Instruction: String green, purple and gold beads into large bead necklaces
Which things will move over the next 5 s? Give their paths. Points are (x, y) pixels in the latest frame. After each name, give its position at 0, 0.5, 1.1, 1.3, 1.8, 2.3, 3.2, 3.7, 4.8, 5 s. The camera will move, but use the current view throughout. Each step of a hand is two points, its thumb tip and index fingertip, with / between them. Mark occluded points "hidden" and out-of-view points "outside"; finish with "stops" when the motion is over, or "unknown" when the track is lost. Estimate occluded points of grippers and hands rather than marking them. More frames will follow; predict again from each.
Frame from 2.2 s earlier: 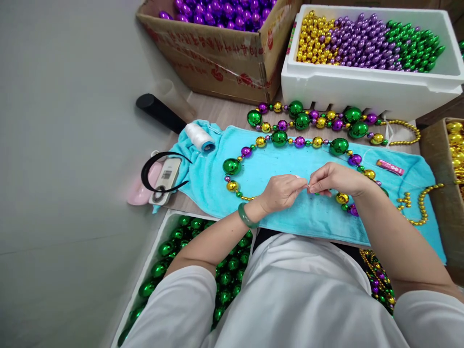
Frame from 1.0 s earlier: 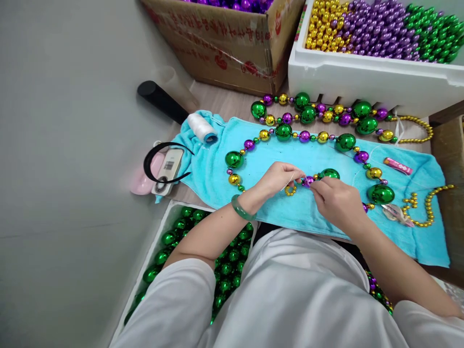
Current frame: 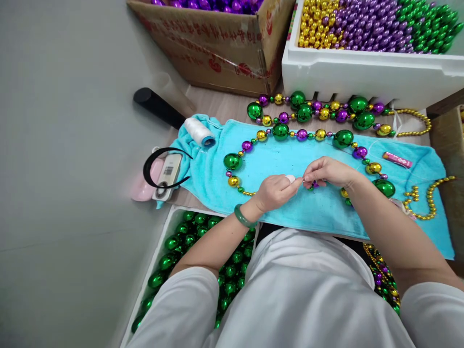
left hand: (298, 189)/(301, 183) (313, 224)/(319, 227) (280, 174)/(284, 180) (278, 172)/(282, 178) (277, 177)/(280, 182) (291, 183)/(294, 189) (294, 188)/(299, 192) (296, 192)/(302, 196) (310, 203)/(316, 209) (319, 200)/(321, 207)
right hand: (304, 181)/(305, 182) (311, 156)/(314, 159) (304, 162)/(312, 164) (306, 163)/(314, 164) (303, 173)/(309, 176) (313, 154)/(320, 158) (310, 157)/(318, 162) (312, 174)/(317, 178) (320, 197)/(316, 197) (320, 194)/(323, 196)

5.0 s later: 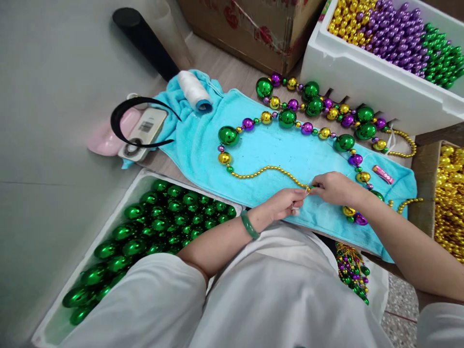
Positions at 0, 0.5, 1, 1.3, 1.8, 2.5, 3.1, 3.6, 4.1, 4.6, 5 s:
left hand: (310, 196)/(311, 203) (306, 183)/(312, 185) (299, 175)/(304, 176) (296, 177)/(300, 178) (294, 181)/(297, 182) (299, 178)/(307, 178) (303, 177)/(305, 181) (305, 169)/(304, 174) (294, 165)/(294, 170) (312, 172)/(306, 176) (315, 178)/(315, 178)
right hand: (312, 191)/(313, 194) (316, 186)/(316, 189) (316, 172)/(317, 175) (316, 171)/(315, 175) (315, 175)/(313, 180) (321, 172)/(318, 177) (321, 174)/(319, 179) (325, 173)/(325, 177) (322, 173)/(320, 177) (322, 175)/(319, 179) (326, 174)/(324, 178)

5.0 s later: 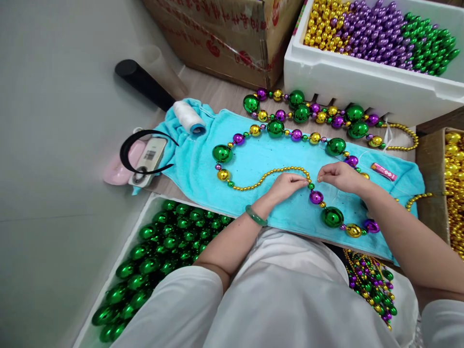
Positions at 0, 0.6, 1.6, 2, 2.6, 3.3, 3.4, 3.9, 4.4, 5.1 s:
left hand: (309, 184)/(309, 184) (309, 185)/(304, 192) (308, 183)/(307, 188) (308, 182)/(308, 188) (303, 183)/(303, 187) (299, 181)/(300, 183) (300, 182)/(301, 186) (301, 187)/(300, 190) (295, 187)/(294, 191) (292, 186)/(295, 181)
right hand: (320, 180)/(318, 183) (321, 182)/(317, 186) (324, 178)/(321, 182) (311, 190)/(309, 190) (317, 188)/(312, 184) (307, 177)/(308, 177) (309, 177)/(310, 179) (312, 176)/(315, 177) (315, 178)/(315, 180) (314, 180)/(314, 180)

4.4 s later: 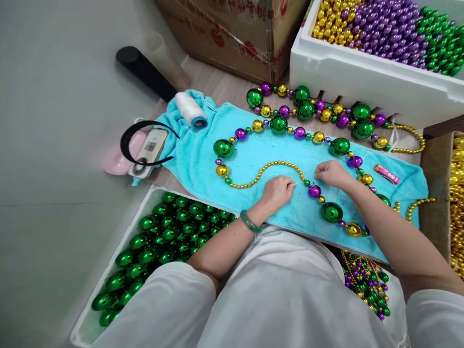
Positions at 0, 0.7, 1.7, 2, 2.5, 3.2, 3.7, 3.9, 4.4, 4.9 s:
left hand: (295, 185)/(294, 189) (293, 184)/(295, 180) (283, 151)/(290, 154) (294, 142)/(296, 141) (312, 141)/(310, 143) (312, 166)/(313, 166) (309, 168)/(311, 171) (311, 166)/(311, 171) (307, 170)/(310, 171) (306, 169)/(311, 169)
right hand: (316, 177)/(316, 179) (314, 179)/(314, 179) (317, 172)/(314, 168) (313, 172)/(307, 171) (307, 170)/(304, 173) (311, 166)/(310, 167) stops

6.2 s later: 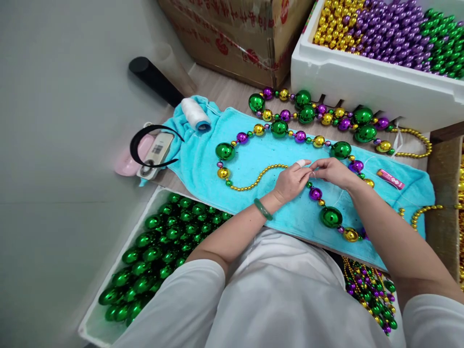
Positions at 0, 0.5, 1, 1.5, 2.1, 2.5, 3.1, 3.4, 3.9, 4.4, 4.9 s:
left hand: (309, 173)/(313, 171) (300, 173)/(303, 174) (302, 174)/(306, 174) (301, 178)/(304, 178) (294, 184)/(295, 187) (287, 184)/(288, 188) (276, 189)/(282, 188) (267, 190)/(274, 191) (292, 167)/(290, 173) (309, 172)/(305, 175) (309, 169)/(313, 169)
right hand: (308, 175)/(308, 174) (322, 166)/(329, 169) (313, 170)/(314, 173) (321, 165)/(324, 168) (333, 163)/(337, 162) (332, 159)/(334, 162) (339, 161)/(339, 161) (347, 158)/(347, 160) (334, 154)/(338, 157) (337, 158)/(342, 158) (327, 160)/(333, 160)

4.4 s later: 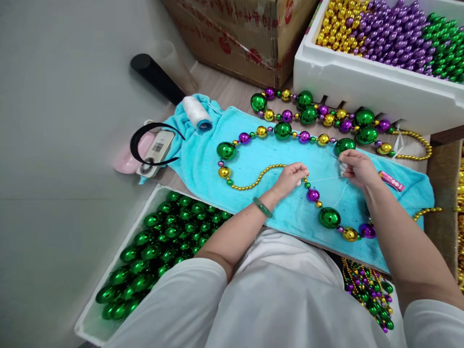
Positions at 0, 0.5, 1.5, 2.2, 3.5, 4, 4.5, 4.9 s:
left hand: (310, 172)/(306, 176) (310, 169)/(314, 170) (310, 169)/(313, 162) (299, 168)/(297, 163) (303, 176)/(311, 172) (299, 176)/(299, 179) (284, 182)/(286, 186) (288, 169)/(289, 170)
right hand: (338, 159)/(343, 159) (328, 161)/(334, 162) (338, 151)/(338, 147) (318, 168)/(317, 170) (311, 176)/(312, 176) (322, 172)/(321, 173) (341, 177)/(337, 178) (337, 172)/(338, 173)

